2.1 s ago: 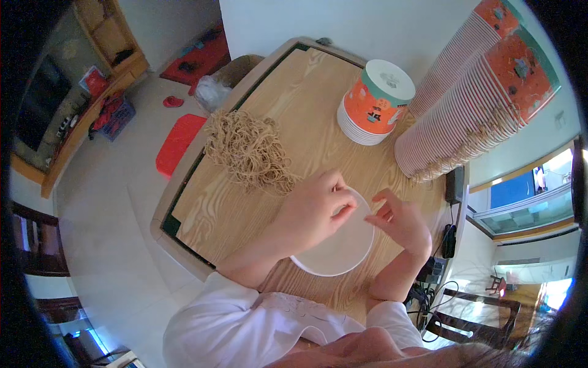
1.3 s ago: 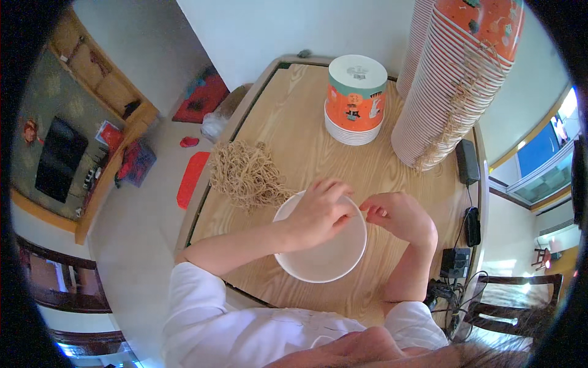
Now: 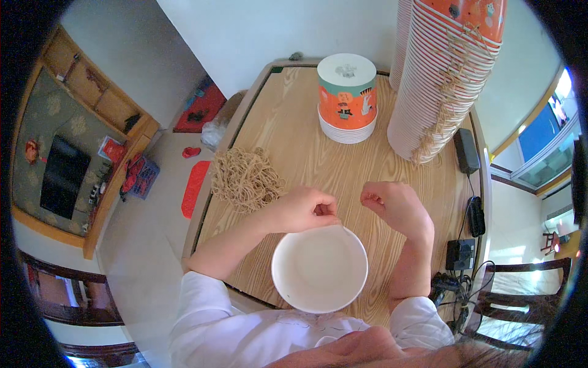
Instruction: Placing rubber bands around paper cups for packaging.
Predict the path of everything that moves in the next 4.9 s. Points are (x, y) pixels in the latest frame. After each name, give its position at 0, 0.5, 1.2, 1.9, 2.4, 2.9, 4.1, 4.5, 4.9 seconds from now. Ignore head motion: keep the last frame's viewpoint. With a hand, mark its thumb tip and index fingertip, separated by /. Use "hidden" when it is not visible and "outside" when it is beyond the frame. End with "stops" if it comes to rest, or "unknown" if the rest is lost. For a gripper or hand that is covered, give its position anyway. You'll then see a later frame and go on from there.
orange paper bucket with white inside: (320, 268) (315, 293) (310, 288) (348, 257) (336, 259) (337, 258) (333, 261) stops
piece of tan twine: (334, 219) (300, 254) (321, 236) (341, 202) (334, 202) (328, 207) (328, 212) (324, 211) (328, 208)
left hand: (333, 222)/(328, 217) (311, 260)/(305, 253) (329, 240)/(329, 242) (341, 207)/(337, 209) (334, 205)/(332, 207) (331, 210)/(327, 210) (318, 221)/(326, 214) (321, 215)/(320, 213) (313, 197)/(323, 201)
right hand: (368, 199)/(369, 197) (349, 249)/(339, 240) (333, 231)/(332, 223) (356, 200)/(352, 191) (341, 209)/(335, 195) (346, 195)/(348, 192) (334, 202)/(334, 199) (335, 210)/(336, 204) (338, 207)/(338, 201)

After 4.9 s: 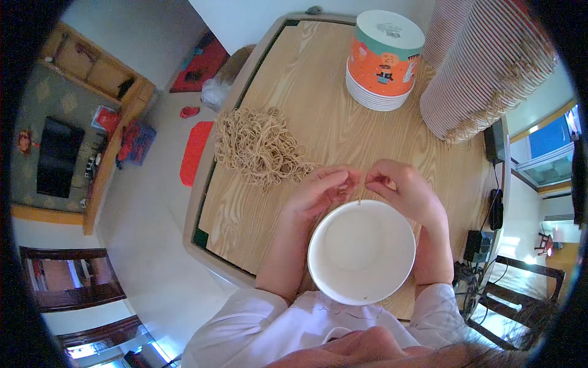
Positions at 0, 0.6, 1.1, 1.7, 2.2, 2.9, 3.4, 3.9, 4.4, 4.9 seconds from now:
piece of tan twine: (360, 188) (357, 188) (360, 188) (361, 185) (352, 194) (357, 188) (360, 192) (353, 200) (362, 206) (361, 196)
left hand: (343, 173)/(354, 178) (339, 204)/(344, 199) (355, 203)/(359, 200) (353, 195)/(360, 184) (340, 197)/(349, 195) (356, 192)/(358, 187) (353, 194)/(355, 186) (344, 190)/(346, 185) (359, 207)/(367, 197) (356, 190)/(360, 188)
right hand: (372, 187)/(372, 181) (371, 183)/(372, 177) (370, 183)/(372, 178) (377, 164)/(380, 160) (369, 188)/(372, 182) (366, 192)/(368, 185) (368, 193)/(360, 182) (373, 196)/(364, 206) (376, 188)/(369, 201) (367, 209)/(360, 201)

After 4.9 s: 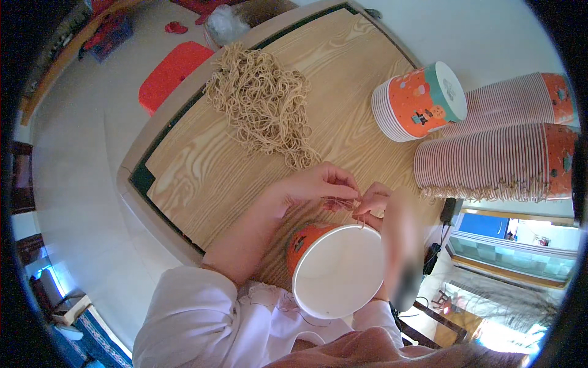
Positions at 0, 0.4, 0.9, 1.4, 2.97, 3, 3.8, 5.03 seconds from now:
piece of tan twine: (355, 208) (357, 211) (358, 206) (360, 206) (357, 194) (357, 194) (363, 214) (359, 215)
left hand: (354, 200)/(355, 200) (352, 214)/(356, 207) (345, 201)/(351, 198) (348, 207)/(349, 204) (353, 193)/(354, 186) (353, 193)/(354, 186) (345, 182)/(344, 179) (351, 179)/(351, 175)
right hand: (353, 221)/(353, 212) (360, 216)/(362, 211) (363, 211)/(365, 206) (365, 211)/(366, 206) (358, 196)/(357, 190) (358, 196)/(357, 190) (361, 216)/(361, 208) (362, 233)/(361, 222)

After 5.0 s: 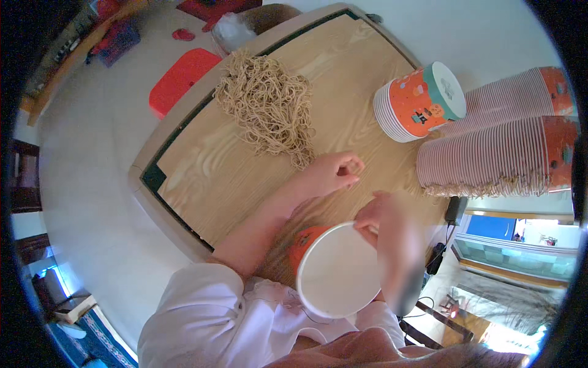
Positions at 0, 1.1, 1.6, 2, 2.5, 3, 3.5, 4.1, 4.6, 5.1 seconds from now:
orange paper bucket with white inside: (338, 269) (372, 232) (372, 232) (372, 232) (372, 232) (356, 218) (351, 221) (353, 222) (354, 223) (349, 222)
piece of tan twine: (362, 212) (388, 218) (392, 201) (373, 242) (372, 224) (348, 226) (314, 226) (318, 217) (328, 217) (327, 216)
left hand: (354, 178)/(354, 174) (382, 186)/(404, 160) (370, 187)/(385, 169) (385, 216)/(408, 182) (374, 213)/(378, 203) (344, 170)/(342, 164) (339, 164)/(339, 158) (335, 169)/(339, 165) (337, 172)/(344, 168) (332, 173)/(340, 168)
right hand: (365, 228)/(363, 217) (386, 221)/(405, 208) (401, 209)/(405, 203) (391, 220)/(399, 213) (391, 220)/(400, 212) (380, 174)/(388, 158) (383, 196)/(378, 168) (378, 192)/(377, 175) (374, 190)/(372, 178) (373, 191)/(370, 179)

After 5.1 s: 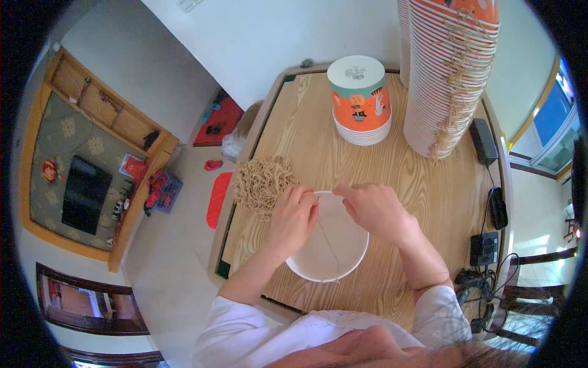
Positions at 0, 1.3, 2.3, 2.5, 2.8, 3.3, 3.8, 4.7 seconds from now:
orange paper bucket with white inside: (327, 237) (331, 251) stops
piece of tan twine: (328, 241) (334, 242) (333, 245) (333, 244) (335, 242) (339, 248) (340, 246) (334, 248)
left hand: (313, 209)/(313, 203) (323, 217)/(318, 216) (324, 223)/(322, 220) (326, 224)/(324, 220) (325, 220)/(323, 215) (328, 217)/(326, 211) (334, 218)/(327, 189) (328, 221)/(326, 217)
right hand: (350, 201)/(344, 194) (348, 211)/(342, 196) (345, 196)/(354, 195) (346, 201)/(353, 198) (347, 207)/(345, 199) (342, 213)/(339, 208) (338, 213)/(338, 206) (349, 203)/(354, 202)

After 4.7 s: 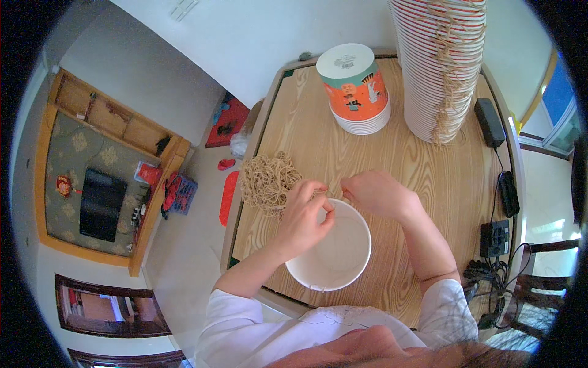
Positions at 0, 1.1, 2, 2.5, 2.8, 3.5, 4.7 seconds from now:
orange paper bucket with white inside: (328, 246) (329, 245) (327, 243) (330, 237) (330, 252) (343, 263) (351, 258)
piece of tan twine: (334, 241) (340, 239) (337, 237) (334, 234) (325, 233) (333, 225) (351, 231)
left hand: (328, 214)/(325, 210) (330, 211)/(326, 207) (331, 208)/(326, 204) (325, 208)/(322, 203) (321, 203)/(319, 200) (330, 211)/(337, 211) (340, 201)/(346, 205)

